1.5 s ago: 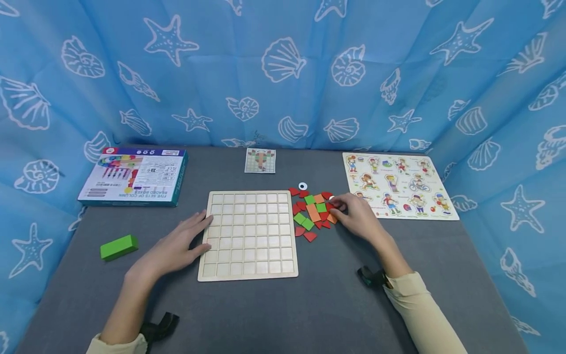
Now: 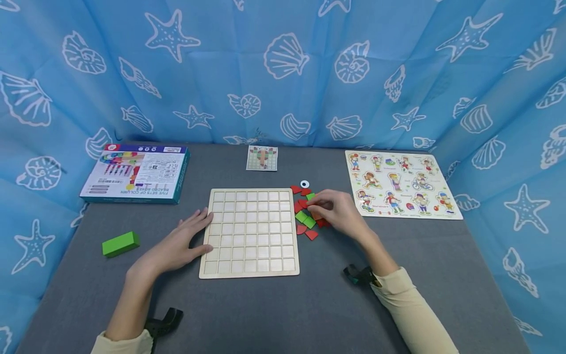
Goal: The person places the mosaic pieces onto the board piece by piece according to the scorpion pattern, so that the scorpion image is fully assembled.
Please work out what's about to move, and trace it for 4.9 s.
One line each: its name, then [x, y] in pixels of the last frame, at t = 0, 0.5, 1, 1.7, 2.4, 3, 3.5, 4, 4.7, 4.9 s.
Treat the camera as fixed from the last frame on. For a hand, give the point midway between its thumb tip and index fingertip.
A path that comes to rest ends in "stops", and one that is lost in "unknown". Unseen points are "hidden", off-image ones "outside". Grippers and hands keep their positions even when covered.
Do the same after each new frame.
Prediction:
red quarter-circle tile: [311, 206] [290, 209] [283, 207] stops
green square tile: [310, 197] hidden hidden hidden [311, 197] [311, 196] [302, 197] [281, 203] [275, 206] [274, 206]
right hand: [313, 208] [293, 210] [289, 208] [298, 198] [316, 197] [317, 196] [309, 196] [287, 204] stops

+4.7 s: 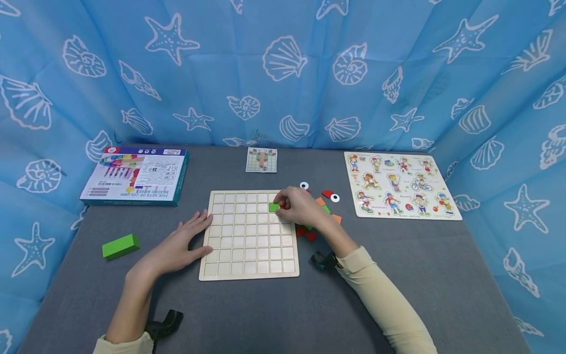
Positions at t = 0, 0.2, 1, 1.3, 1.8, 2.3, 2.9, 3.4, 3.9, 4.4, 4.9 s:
red quarter-circle tile: hidden hidden [305, 193] [305, 193] [307, 195] [304, 192] [288, 195] [275, 196] stops
right hand: [281, 209] [284, 207] [309, 193] [307, 193] [309, 196] [308, 193] [292, 197] [279, 199] [278, 198] [292, 191] [308, 183]

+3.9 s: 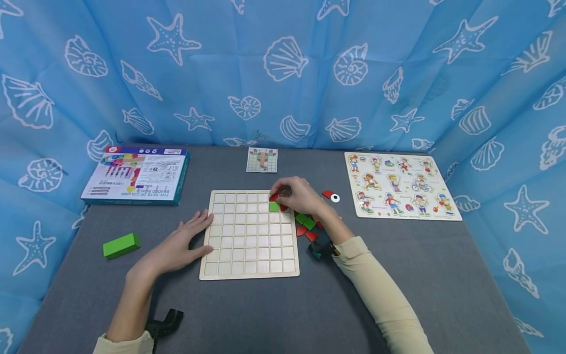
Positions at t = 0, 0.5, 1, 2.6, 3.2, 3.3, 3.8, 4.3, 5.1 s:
round white eye tile: hidden hidden [305, 185] [274, 194] [263, 197] stops
right hand: [279, 198] [293, 190] [308, 183] [278, 193] [266, 197] [266, 197] [268, 197] [286, 194] [308, 206]

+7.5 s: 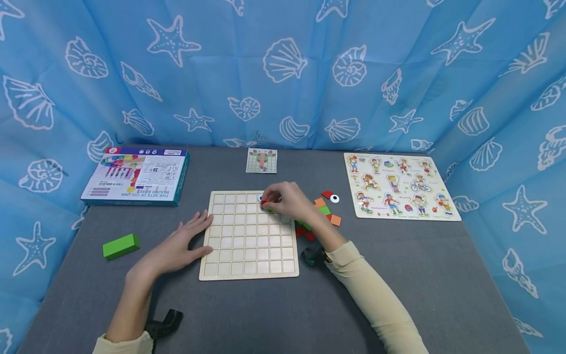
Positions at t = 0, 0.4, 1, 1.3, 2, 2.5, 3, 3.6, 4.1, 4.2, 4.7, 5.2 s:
orange square tile: [319, 203] [319, 203] [319, 203] [319, 202] [319, 202] [320, 201] [306, 202] [271, 205] [255, 207] stops
right hand: [267, 205] [264, 207] [273, 206] [292, 206] [325, 202] [326, 201] [312, 201] [278, 207] [260, 209] [258, 209] [258, 210] [272, 201]

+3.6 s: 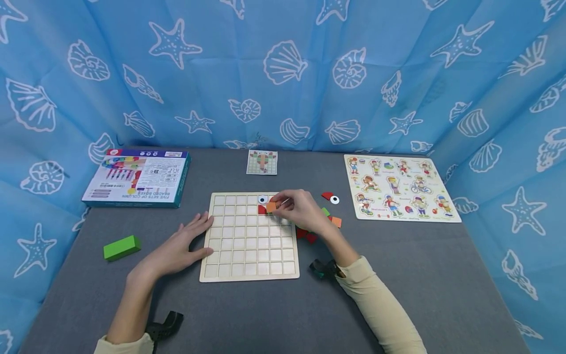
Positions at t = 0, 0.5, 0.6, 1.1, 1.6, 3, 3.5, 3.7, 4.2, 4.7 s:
orange square tile: [272, 206] [255, 208] stops
red quarter-circle tile: [296, 193] [296, 193] [296, 193] [296, 193] hidden [279, 193] [251, 206] [244, 208] [241, 211] [240, 211]
right hand: [278, 208] [260, 210] [259, 210] [258, 211] [272, 203] [285, 193] [258, 205] [250, 205] [245, 209] [245, 211]

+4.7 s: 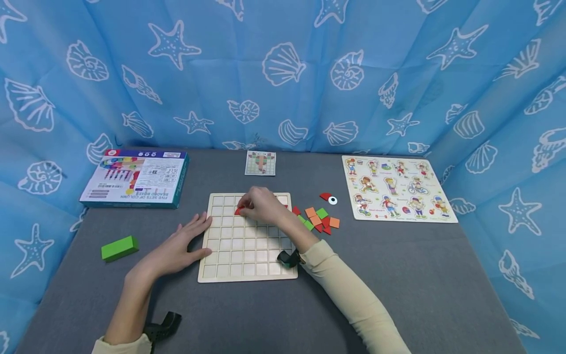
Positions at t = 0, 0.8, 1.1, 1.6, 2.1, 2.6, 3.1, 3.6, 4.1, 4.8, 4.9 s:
green square tile: hidden hidden hidden [299, 220] [300, 219] [301, 218] [279, 214] [242, 210] [230, 209] stops
right hand: [243, 211] [284, 214] [300, 219] [303, 220] [304, 220] [304, 220] [286, 213] [249, 210] [236, 211] [237, 212] [241, 212]

